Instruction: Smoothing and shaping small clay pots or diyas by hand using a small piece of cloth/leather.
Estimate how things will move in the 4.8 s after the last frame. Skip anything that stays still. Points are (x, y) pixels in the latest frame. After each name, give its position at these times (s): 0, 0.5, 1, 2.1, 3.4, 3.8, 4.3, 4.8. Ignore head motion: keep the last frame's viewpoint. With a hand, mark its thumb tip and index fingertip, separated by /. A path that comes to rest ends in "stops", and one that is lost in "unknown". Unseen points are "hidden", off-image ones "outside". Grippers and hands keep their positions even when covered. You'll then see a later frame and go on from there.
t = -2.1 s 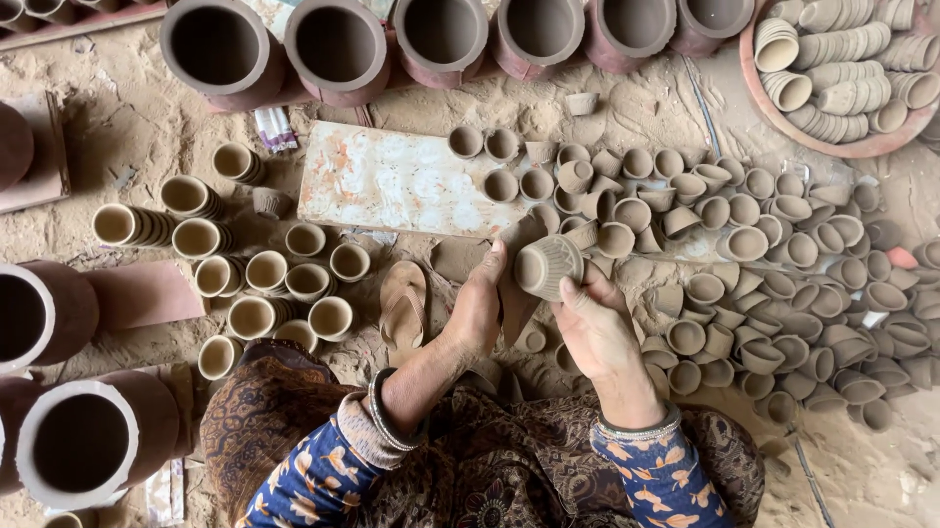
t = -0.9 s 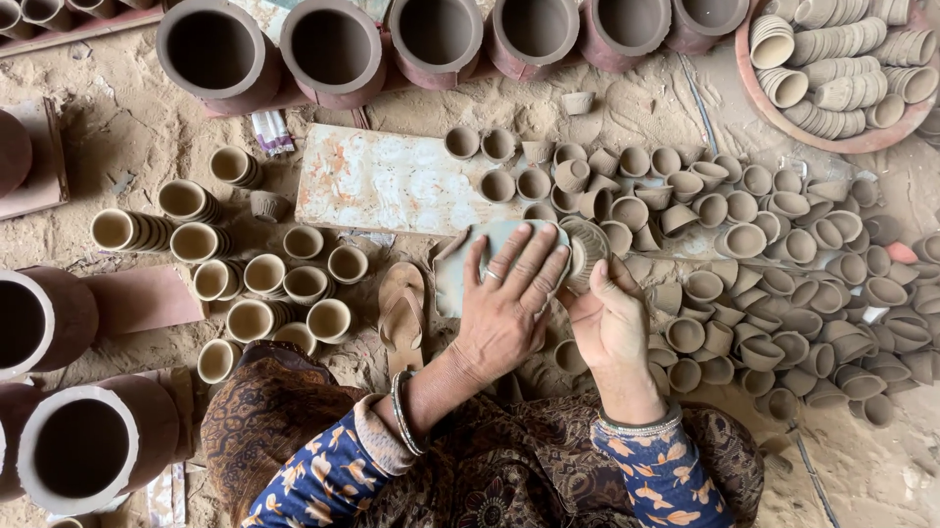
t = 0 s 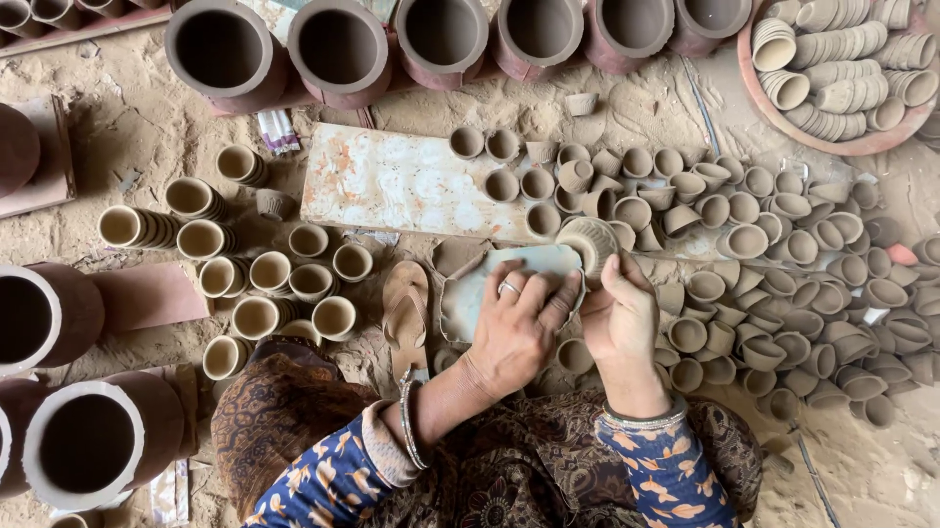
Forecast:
worn blue-and-brown smoothing sheet: (488, 282) (507, 265) (459, 267) (473, 266) (532, 257) (522, 269) (524, 267) (529, 261)
small ribbed clay cup: (587, 246) (592, 250) (553, 235) (574, 251) (545, 299) (569, 287) (571, 287) (584, 289)
left hand: (559, 312)/(577, 271) (555, 297)/(568, 249) (526, 277)/(529, 229) (520, 272)/(547, 242) (523, 246)/(547, 256) (507, 238)/(533, 236) (512, 240)/(538, 239) (511, 236)/(537, 231)
right hand: (610, 256)/(595, 236) (602, 253)/(586, 234) (566, 235)/(548, 214) (598, 255)/(583, 233) (532, 321)/(571, 262) (542, 312)/(599, 252) stops

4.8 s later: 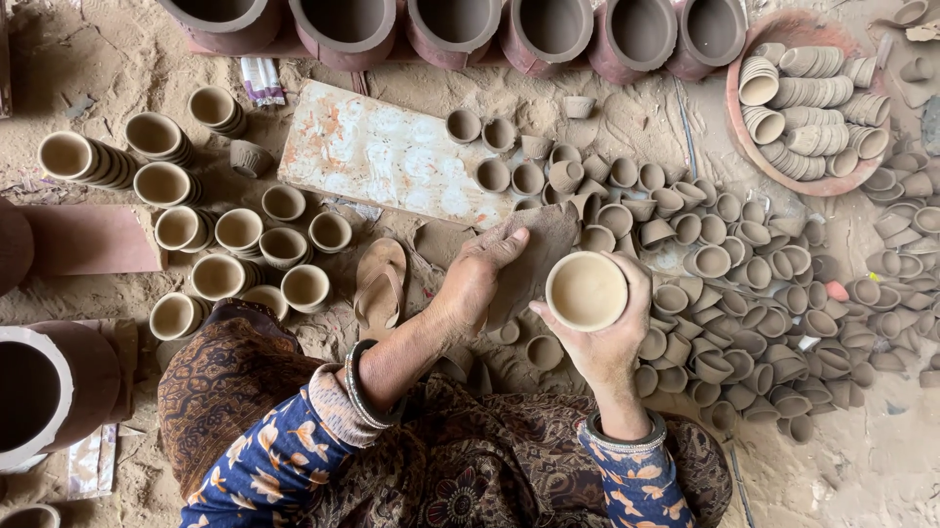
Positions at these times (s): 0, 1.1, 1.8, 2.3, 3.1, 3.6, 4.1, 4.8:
worn blue-and-brown smoothing sheet: (532, 257) (544, 288) (482, 311) (479, 386) (354, 282) (306, 241) (405, 159) (441, 180)
small ribbed clay cup: (586, 290) hidden (585, 291) (464, 329) (261, 164) (277, 181) (291, 196) (291, 196)
left hand: (519, 230)/(542, 229) (598, 369)/(628, 315) (496, 327)/(529, 316) (470, 363)/(478, 348) (282, 156)/(289, 176) (305, 180)/(297, 195) (410, 153)/(398, 170) (475, 182)/(470, 189)
right hand: (537, 301)/(609, 254) (557, 313)/(574, 273) (596, 299)/(588, 255) (556, 294)/(562, 258) (557, 305)/(572, 282) (586, 310)/(603, 285) (623, 307)/(644, 282) (635, 282)/(650, 264)

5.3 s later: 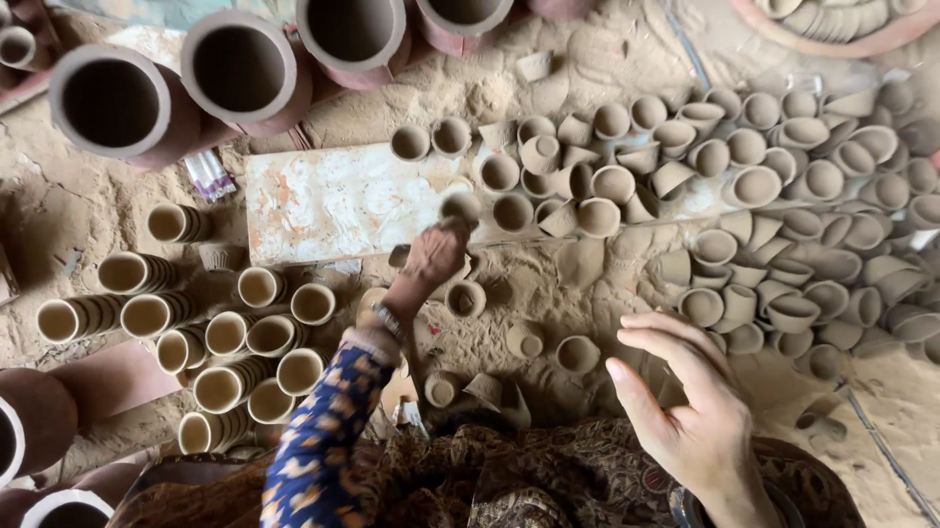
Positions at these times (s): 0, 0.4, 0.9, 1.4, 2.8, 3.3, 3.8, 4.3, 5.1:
worn blue-and-brown smoothing sheet: (404, 257) (468, 392) (474, 517) (463, 440) (493, 445) (484, 404) (442, 451) (455, 440) (458, 443)
small ribbed clay cup with rough rim: (458, 210) (570, 371) (692, 409) (596, 411) (521, 444) (546, 407) (557, 417) hidden hidden
left hand: (460, 231)/(461, 226) (509, 435)/(537, 415) outside/(550, 495) (439, 427)/(462, 382) (484, 399)/(522, 382) (474, 408)/(504, 368) (522, 488)/(499, 425) (524, 466)/(496, 406) (533, 467)/(509, 409)
right hand: (615, 360)/(629, 330) (657, 371)/(642, 325) (794, 403)/(655, 371) (662, 436)/(604, 365) (504, 497)/(535, 422) (540, 463)/(539, 427) (544, 439)/(544, 415) (545, 447)/(542, 426) (549, 435)/(547, 410)

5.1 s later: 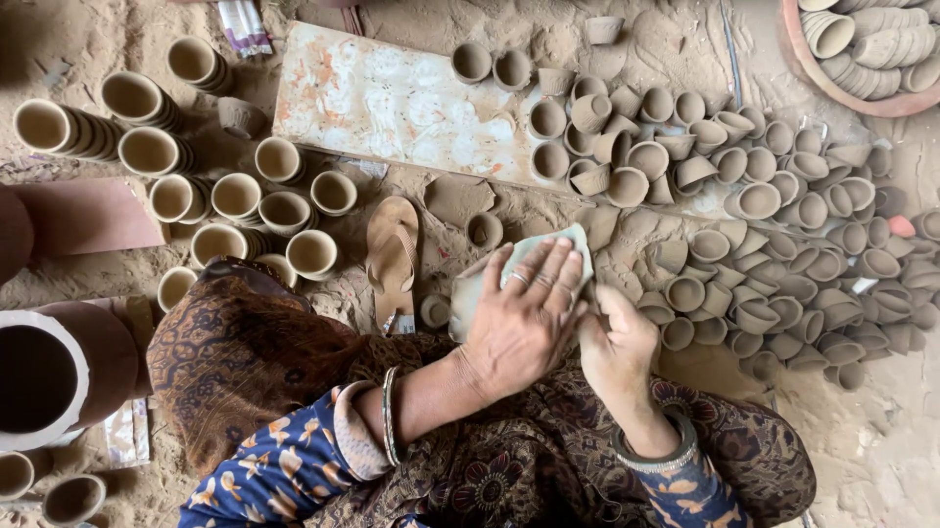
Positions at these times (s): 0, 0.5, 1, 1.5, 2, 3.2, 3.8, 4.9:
worn blue-and-brown smoothing sheet: (517, 276) (535, 229) (536, 224) (542, 242) (520, 248) (533, 237) (539, 299) (519, 288)
small ribbed clay cup with rough rim: hidden (581, 283) (597, 267) (594, 266) (590, 264) (570, 280) (577, 271) (571, 264)
left hand: (582, 304)/(574, 252) (538, 235)/(553, 213) (537, 239)/(544, 228) (540, 251)/(545, 263) (571, 288)/(567, 224) (560, 248)/(560, 201) (524, 228)/(566, 224) (525, 215)/(580, 221)
right hand: (579, 303)/(581, 284) (581, 316)/(582, 304) (611, 296)/(602, 261) (598, 295)/(596, 249) (583, 295)/(573, 284) (584, 307)/(576, 293) (565, 307)/(572, 273) (580, 300)/(572, 243)

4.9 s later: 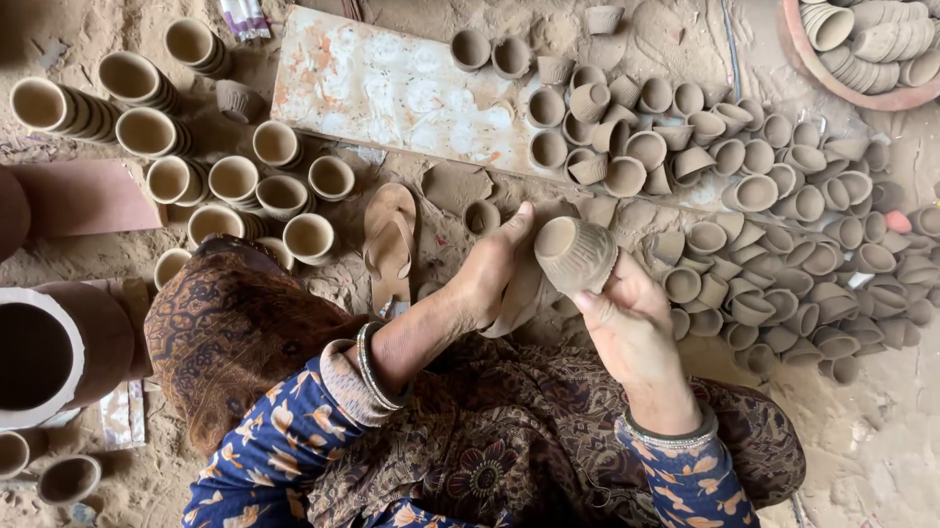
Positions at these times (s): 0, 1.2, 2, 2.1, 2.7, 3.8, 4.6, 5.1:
worn blue-and-brown smoothing sheet: (521, 279) (523, 248) (523, 239) (520, 247) (520, 243) (560, 227) (536, 248) (537, 238)
small ribbed clay cup with rough rim: (574, 255) (613, 256) (601, 252) (609, 253) (597, 250) (624, 246) hidden hidden
left hand: (529, 206)/(583, 213) (588, 298)/(595, 225) (584, 275)/(585, 218) (587, 287)/(587, 230) (590, 271)/(586, 211) (594, 271)/(606, 208) (601, 302)/(614, 243) (590, 266)/(591, 214)
right hand: (583, 291)/(575, 235) (589, 286)/(594, 251) (586, 281)/(591, 257) (591, 277)/(595, 252) (590, 274)/(593, 249) (618, 274)/(614, 248) (618, 276)/(611, 248) (595, 283)/(585, 260)

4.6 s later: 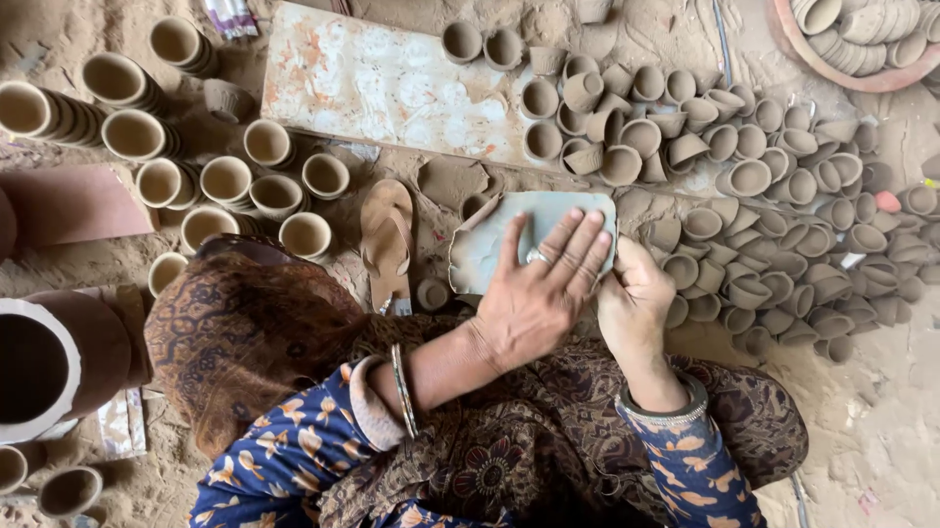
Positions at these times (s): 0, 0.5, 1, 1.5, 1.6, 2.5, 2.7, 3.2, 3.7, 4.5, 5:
worn blue-and-brown smoothing sheet: (526, 238) (527, 228) (517, 227) (545, 173) (539, 173) (546, 228) (526, 245) (538, 274) (554, 267) (525, 177) (529, 174)
small ribbed clay cup with rough rim: hidden hidden hidden (595, 228) (602, 223) (596, 251) (594, 253) (589, 220) (615, 238) (655, 283) (657, 289)
left hand: (592, 291)/(604, 230) (581, 255)/(581, 202) (578, 254)/(568, 203) (554, 181)/(557, 171) (546, 187)/(556, 153) (583, 242)/(582, 195) (551, 187)/(588, 206) (549, 184)/(577, 193) (553, 211)/(579, 222) (507, 171)/(543, 140) (508, 184)/(534, 147)
right hand: (610, 264)/(601, 235) (587, 271)/(577, 249) (572, 273)/(569, 250) (595, 264)/(596, 237) (604, 261)/(609, 232) (597, 264)/(596, 241) (601, 284)/(600, 258) (626, 240)/(633, 193) (624, 235)/(629, 207) (700, 239)/(622, 239) (698, 243)/(623, 256)

